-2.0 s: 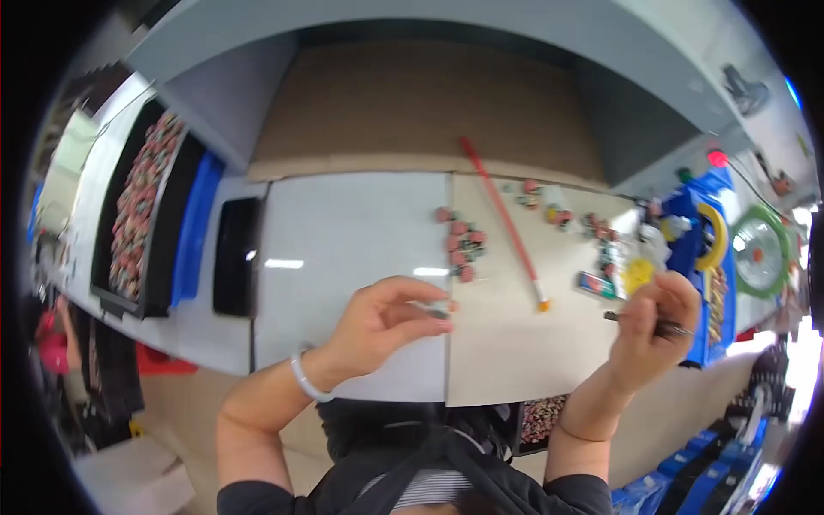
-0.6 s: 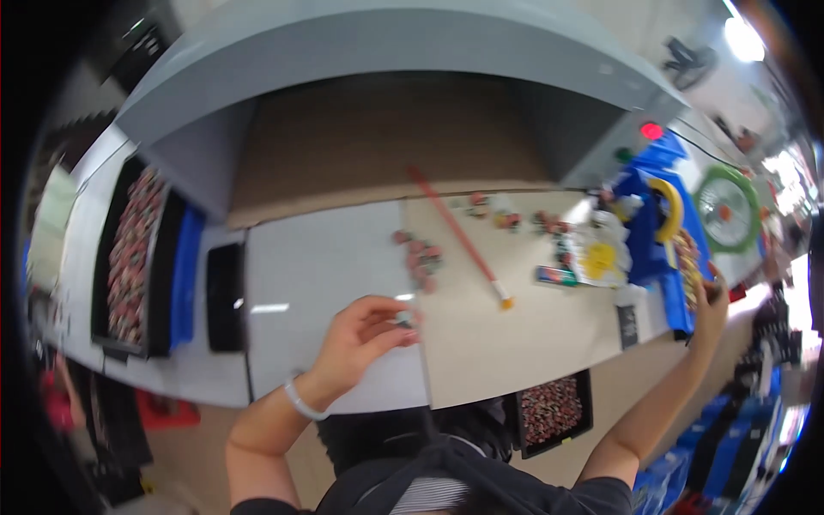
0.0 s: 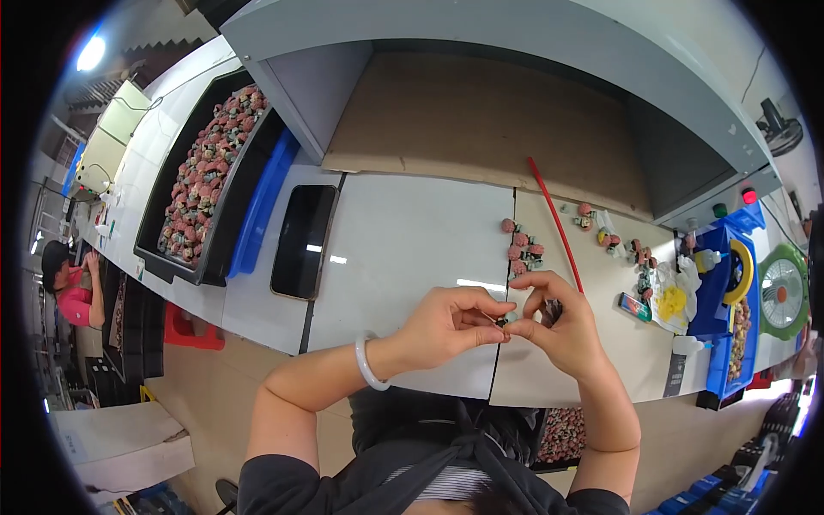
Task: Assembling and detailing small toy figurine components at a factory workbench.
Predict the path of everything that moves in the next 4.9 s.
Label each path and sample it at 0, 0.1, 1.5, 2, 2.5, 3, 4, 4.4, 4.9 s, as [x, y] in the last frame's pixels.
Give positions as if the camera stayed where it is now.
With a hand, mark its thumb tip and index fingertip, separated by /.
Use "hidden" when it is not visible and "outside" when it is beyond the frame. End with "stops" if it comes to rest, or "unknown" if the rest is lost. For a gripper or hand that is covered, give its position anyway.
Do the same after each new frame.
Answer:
small dark metal trimming tool: [551, 309] [553, 303] hidden hidden hidden hidden [540, 307] [529, 298] [525, 296]
pink-haired toy figurine: [505, 324] [504, 324] hidden hidden hidden hidden [487, 303] [489, 300] [479, 309]
left hand: [495, 334]/[509, 308] [495, 336]/[511, 311] [398, 308]/[355, 273] [394, 304]/[348, 269] [390, 306]/[354, 276] [460, 327]/[451, 294] [488, 332]/[489, 286] [488, 328]/[495, 283] [485, 325]/[495, 291]

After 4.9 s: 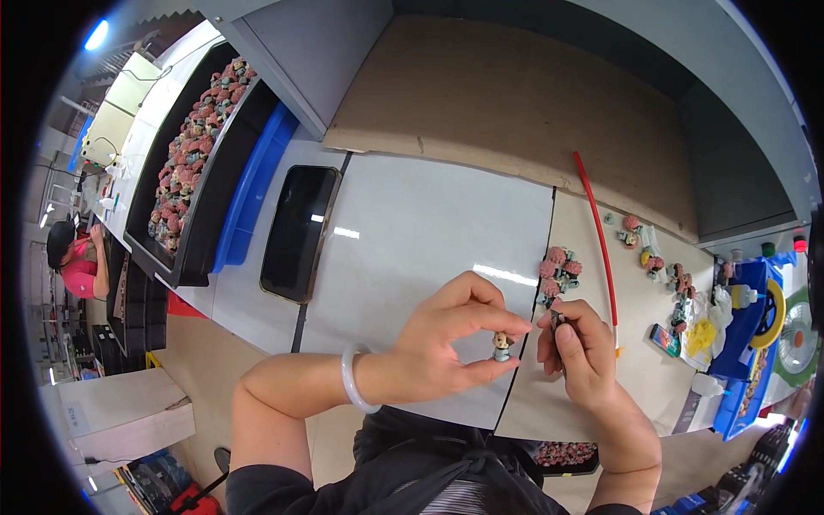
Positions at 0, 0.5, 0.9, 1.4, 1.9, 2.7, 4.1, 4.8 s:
small dark metal trimming tool: [558, 330] [557, 343] [510, 366] [551, 356] [557, 362] [561, 353] [537, 355] [535, 357]
pink-haired toy figurine: [502, 345] [460, 303] hidden hidden hidden hidden hidden hidden
pink-haired toy figurine: [559, 255] [559, 255] [559, 255] [547, 248] [524, 344] [506, 331] [513, 347] [518, 349]
left hand: [507, 362]/[526, 328] [451, 306]/[477, 266] [311, 149]/[311, 117] [533, 266]/[543, 243] [502, 357]/[525, 324] [492, 362]/[501, 312] [502, 364]/[518, 333] [500, 363]/[525, 341]
right hand: [559, 325]/[544, 318] [551, 313]/[538, 316] [498, 375]/[502, 364] [514, 370]/[524, 354] [525, 362]/[527, 344] [542, 343]/[532, 345] [515, 364]/[549, 363] [510, 372]/[547, 360]

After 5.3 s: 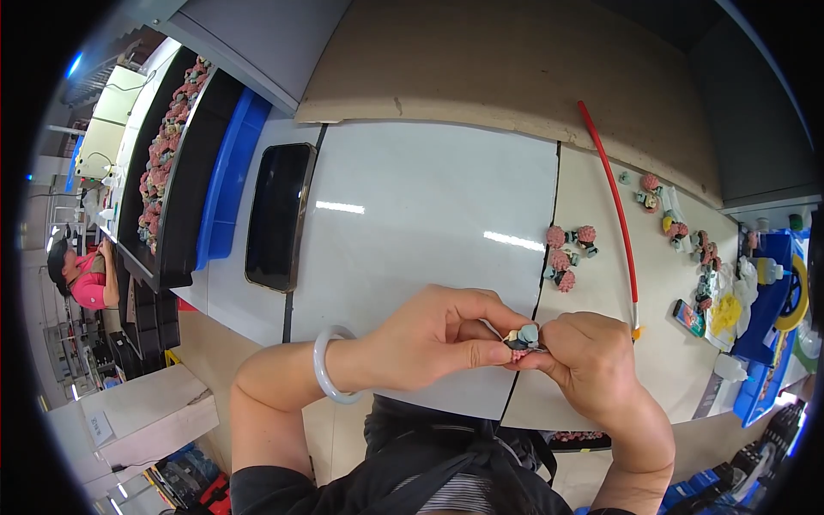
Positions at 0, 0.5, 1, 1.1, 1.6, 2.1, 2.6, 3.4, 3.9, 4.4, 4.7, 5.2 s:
left hand: [502, 357]/[532, 330] [503, 357]/[528, 330] [502, 362]/[533, 327] [503, 366]/[537, 332] [500, 365]/[537, 330] [501, 369]/[538, 333] [501, 360]/[532, 327] [503, 361]/[523, 320] [501, 360]/[522, 321] [502, 363]/[527, 323] [499, 363]/[518, 329] [500, 362]/[513, 328]

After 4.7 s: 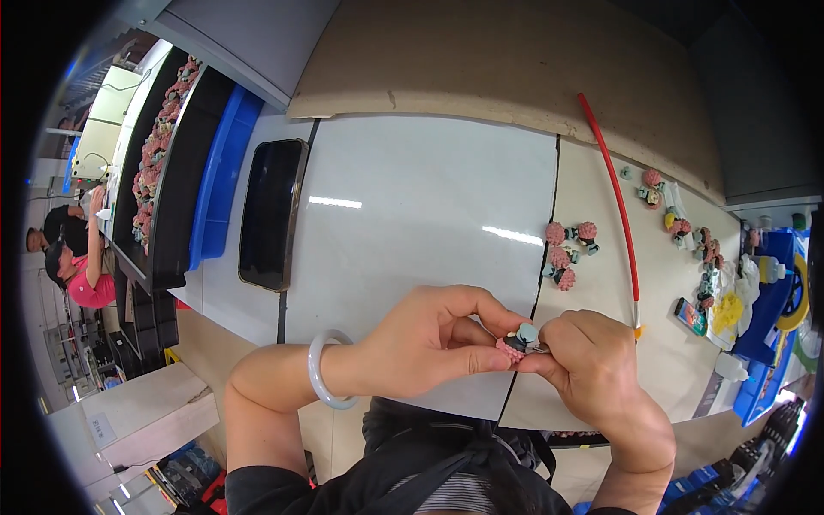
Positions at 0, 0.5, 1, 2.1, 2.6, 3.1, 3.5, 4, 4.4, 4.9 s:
red-handled paintbrush: [622, 209] [622, 209] [622, 209] [639, 208] [720, 295] [706, 340] [626, 210] stops
small dark metal trimming tool: [542, 349] [536, 349] [542, 352] [639, 281] [654, 308] [637, 344] [623, 341] [606, 337] [557, 347] [569, 342]
pink-haired toy figurine: [518, 342] [514, 342] [519, 345] [513, 301] [528, 308] [521, 310] [518, 299] [522, 332] [524, 343] [522, 333]
left hand: [497, 365]/[516, 330] [497, 364]/[511, 329] [497, 364]/[514, 332] [506, 317]/[515, 284] [510, 320]/[519, 292] [508, 331]/[524, 296] [508, 314]/[525, 274] [507, 349]/[528, 310] [510, 362]/[527, 328] [511, 360]/[530, 317]
right hand: [513, 362]/[556, 352] [511, 358]/[554, 353] [509, 366]/[553, 353] [632, 284]/[645, 276] [623, 277]/[633, 283] [603, 308]/[617, 310] [628, 281]/[640, 289] [554, 347]/[598, 333] [528, 360]/[567, 350] [533, 350]/[570, 345]

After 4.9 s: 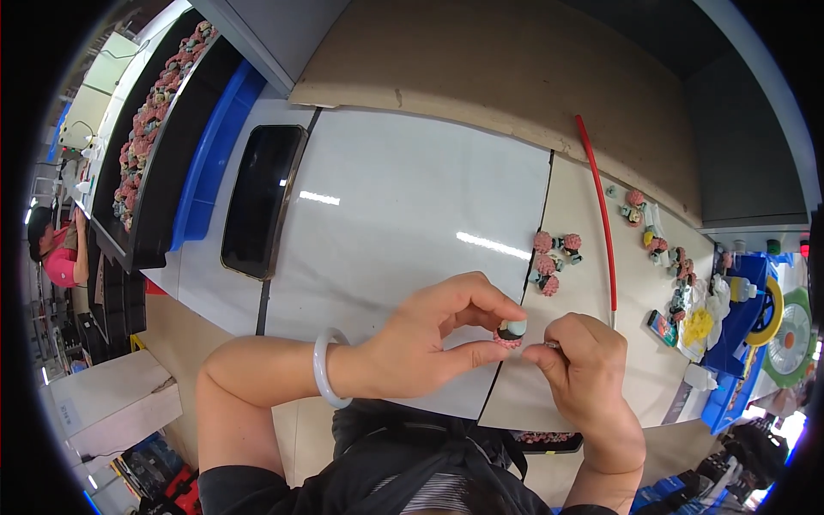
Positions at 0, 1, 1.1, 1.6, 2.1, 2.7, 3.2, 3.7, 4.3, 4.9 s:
red-handled paintbrush: [605, 221] [605, 221] [605, 221] [605, 221] [605, 221] [605, 221] [605, 221] [605, 221] [605, 221] [691, 387]
small dark metal trimming tool: [552, 344] [531, 349] [532, 348] [578, 332] [546, 350] [555, 362] [538, 356] [529, 356] [544, 358] [621, 354]
pink-haired toy figurine: [511, 332] [510, 345] [511, 344] [207, 85] hidden hidden hidden hidden hidden hidden
pink-haired toy figurine: [572, 246] [572, 246] [572, 246] [572, 246] [567, 243] [497, 311] [510, 346] [508, 353] [509, 359] [507, 340]
left hand: [500, 358]/[520, 317] [502, 375]/[520, 331] [501, 375]/[520, 330] [185, 127]/[177, 88] [562, 248]/[569, 229] [494, 344]/[517, 300] [498, 372]/[529, 329] [498, 377]/[531, 337] [499, 381]/[526, 346] [499, 361]/[504, 336]
right hand: [518, 350]/[552, 347] [505, 362]/[537, 353] [503, 360]/[537, 353] [541, 333]/[570, 335] [489, 375]/[515, 354] [498, 384]/[528, 374] [517, 359]/[537, 349] [511, 363]/[533, 355] [536, 363]/[546, 352] [651, 364]/[658, 358]

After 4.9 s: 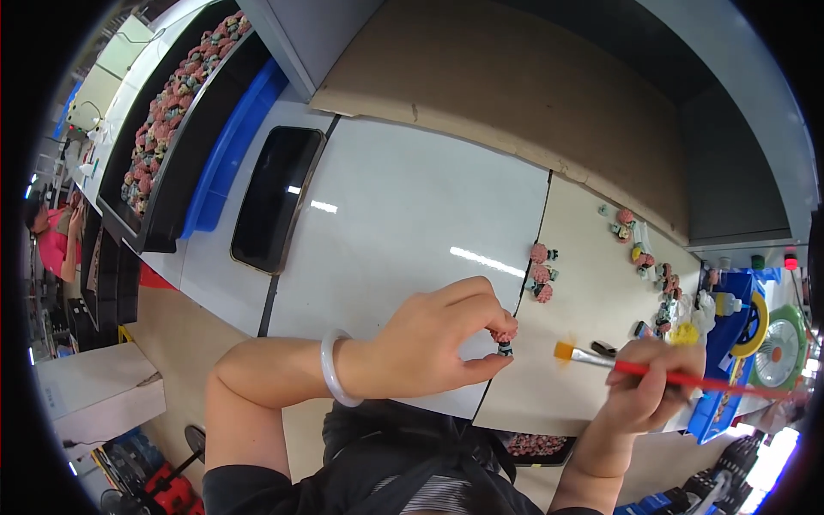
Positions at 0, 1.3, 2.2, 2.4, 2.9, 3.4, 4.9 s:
red-handled paintbrush: [676, 377] [585, 238] stops
small dark metal trimming tool: [610, 351] [556, 334] [538, 342] [536, 343] [533, 347] [591, 303] [580, 352]
pink-haired toy figurine: [505, 340] [508, 322] [514, 337] [514, 338] [514, 341] [497, 307] hidden
pink-haired toy figurine: [542, 254] [542, 254] [542, 254] [542, 254] [542, 254] [542, 254] [528, 344]
left hand: [497, 359]/[503, 333] [500, 309]/[523, 311] [506, 355]/[530, 318] [506, 356]/[528, 318] [508, 358]/[529, 321] [475, 313]/[504, 287] [507, 346]/[542, 334]
right hand: [638, 359]/[645, 355] [540, 335]/[548, 326] [530, 350]/[540, 327] [527, 350]/[536, 326] [530, 352]/[536, 336] [598, 302]/[580, 300] [522, 368]/[543, 344]

